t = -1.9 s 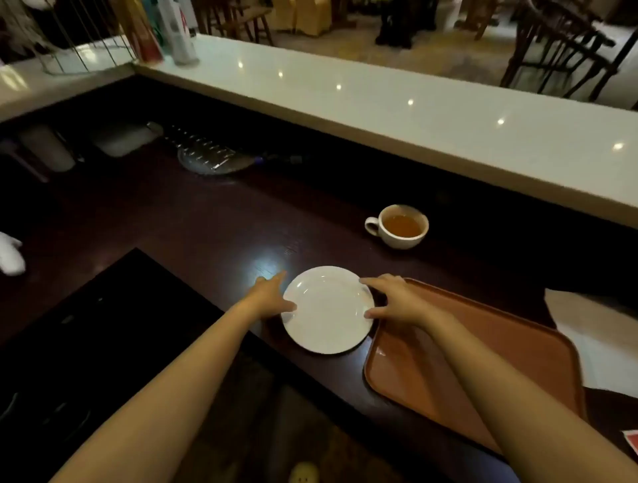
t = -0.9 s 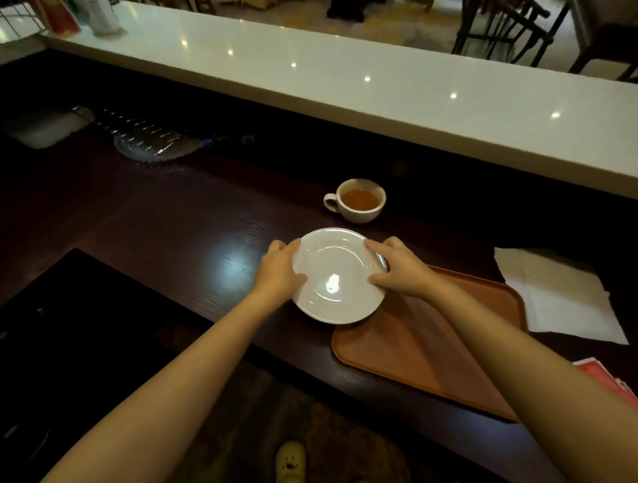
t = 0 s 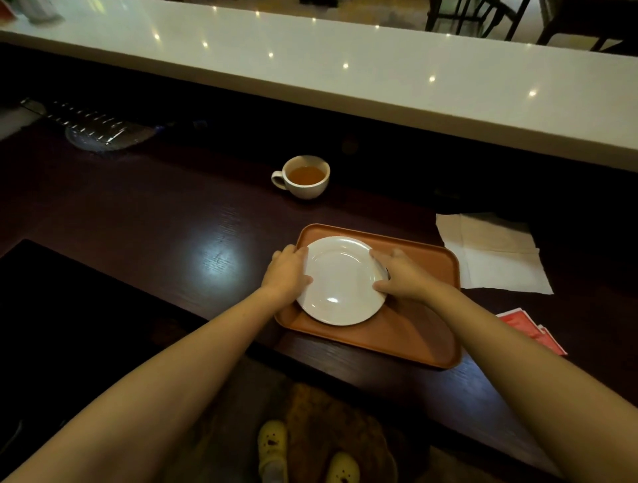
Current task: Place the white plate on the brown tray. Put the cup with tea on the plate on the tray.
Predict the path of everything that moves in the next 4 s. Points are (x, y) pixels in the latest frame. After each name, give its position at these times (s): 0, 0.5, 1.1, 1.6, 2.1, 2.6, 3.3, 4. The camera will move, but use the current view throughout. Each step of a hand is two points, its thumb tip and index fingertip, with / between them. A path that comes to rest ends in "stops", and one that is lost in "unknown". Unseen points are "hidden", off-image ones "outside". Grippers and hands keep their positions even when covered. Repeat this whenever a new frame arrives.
white cup of tea: (306, 177) (306, 177) (306, 177) (307, 176) (318, 185) (343, 240) (343, 267) (340, 265)
left hand: (311, 275)/(306, 248) (298, 243)/(286, 218) (280, 193)/(269, 152) (290, 193)/(296, 164) (301, 206)/(305, 170) (327, 265)/(327, 221) (329, 293)/(328, 244) (386, 239)/(386, 201)
right hand: (372, 283)/(372, 245) (364, 245)/(370, 213) (308, 203)/(332, 169) (302, 197)/(324, 167) (314, 208)/(333, 171) (342, 271)/(361, 224) (342, 298)/(358, 245) (433, 281)/(441, 255)

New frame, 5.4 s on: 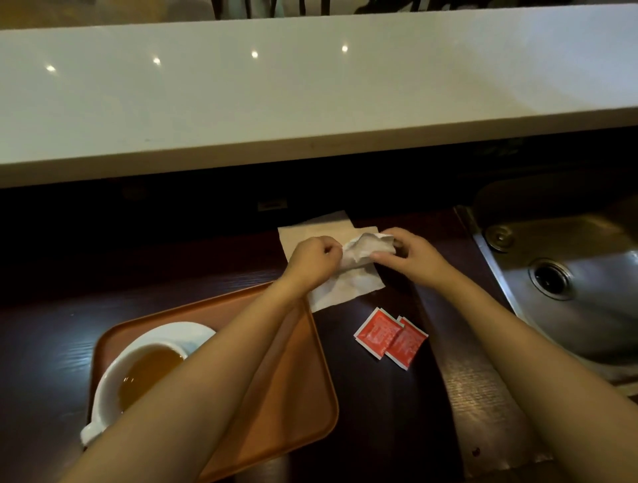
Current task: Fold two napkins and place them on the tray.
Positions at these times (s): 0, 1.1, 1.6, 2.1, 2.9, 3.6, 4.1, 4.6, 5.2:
white paper napkin: (363, 249) (365, 255) (314, 300) (277, 337) (283, 344) stops
white paper napkin: (329, 261) (329, 261) (329, 261) (329, 261) (325, 260) (355, 267) (358, 258) (364, 261) (344, 289)
left hand: (334, 248)/(342, 257) (356, 259)/(352, 261) (294, 308)/(296, 296) (271, 375)/(250, 340) (356, 305)/(346, 265) (342, 261)/(342, 236) (350, 274)/(354, 260) (359, 267)/(358, 251) (320, 296)/(310, 271)
right hand: (370, 255)/(371, 243) (376, 250)/(374, 247) (324, 266)/(332, 272) (277, 295)/(276, 284) (360, 284)/(354, 270) (368, 272)/(363, 261) (386, 259)/(398, 237) (382, 261)/(379, 258) (356, 261)/(352, 251)

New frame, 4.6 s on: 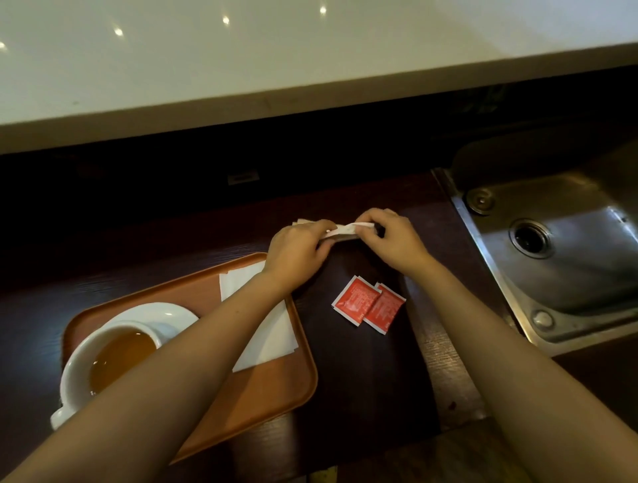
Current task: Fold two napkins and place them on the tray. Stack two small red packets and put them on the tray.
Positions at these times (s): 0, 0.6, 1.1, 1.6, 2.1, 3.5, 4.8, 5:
white paper napkin: (339, 230) (318, 261) (260, 313) (255, 315) stops
pair of small red packets: (369, 304) (369, 304) (369, 304) (369, 304) (376, 305) (361, 303) (271, 374) (271, 376)
left hand: (333, 237)/(332, 220) (292, 268)/(281, 243) (236, 342)/(221, 310) (341, 312)/(325, 271) (373, 312)/(359, 273) (346, 291)/(352, 285) (235, 425)/(217, 381) (50, 479)/(24, 449)
right hand: (356, 229)/(354, 226) (328, 230)/(324, 219) (263, 277)/(267, 263) (370, 295)/(389, 261) (369, 331)/(388, 293) (367, 330)/(355, 284) (259, 386)/(253, 340) (202, 357)/(207, 317)

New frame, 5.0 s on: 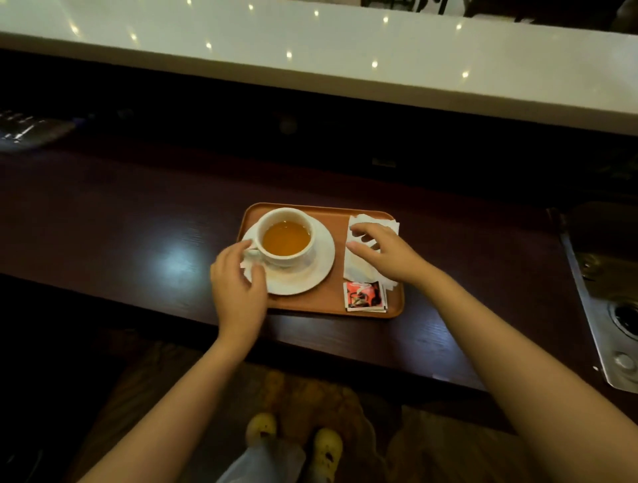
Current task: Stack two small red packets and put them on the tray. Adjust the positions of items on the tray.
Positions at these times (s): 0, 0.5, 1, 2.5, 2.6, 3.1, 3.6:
left hand: (255, 261)/(251, 239) (254, 246)/(248, 235) (243, 226)/(239, 220) (361, 251)/(371, 229) (356, 249)/(364, 225) (361, 242)/(358, 218) (355, 294)/(352, 271)
right hand: (346, 244)/(348, 229) (316, 223)/(307, 223) (323, 234)/(318, 234) (371, 265)/(370, 239) (370, 264)/(368, 239) (373, 258)/(369, 232) (381, 289)/(378, 272)

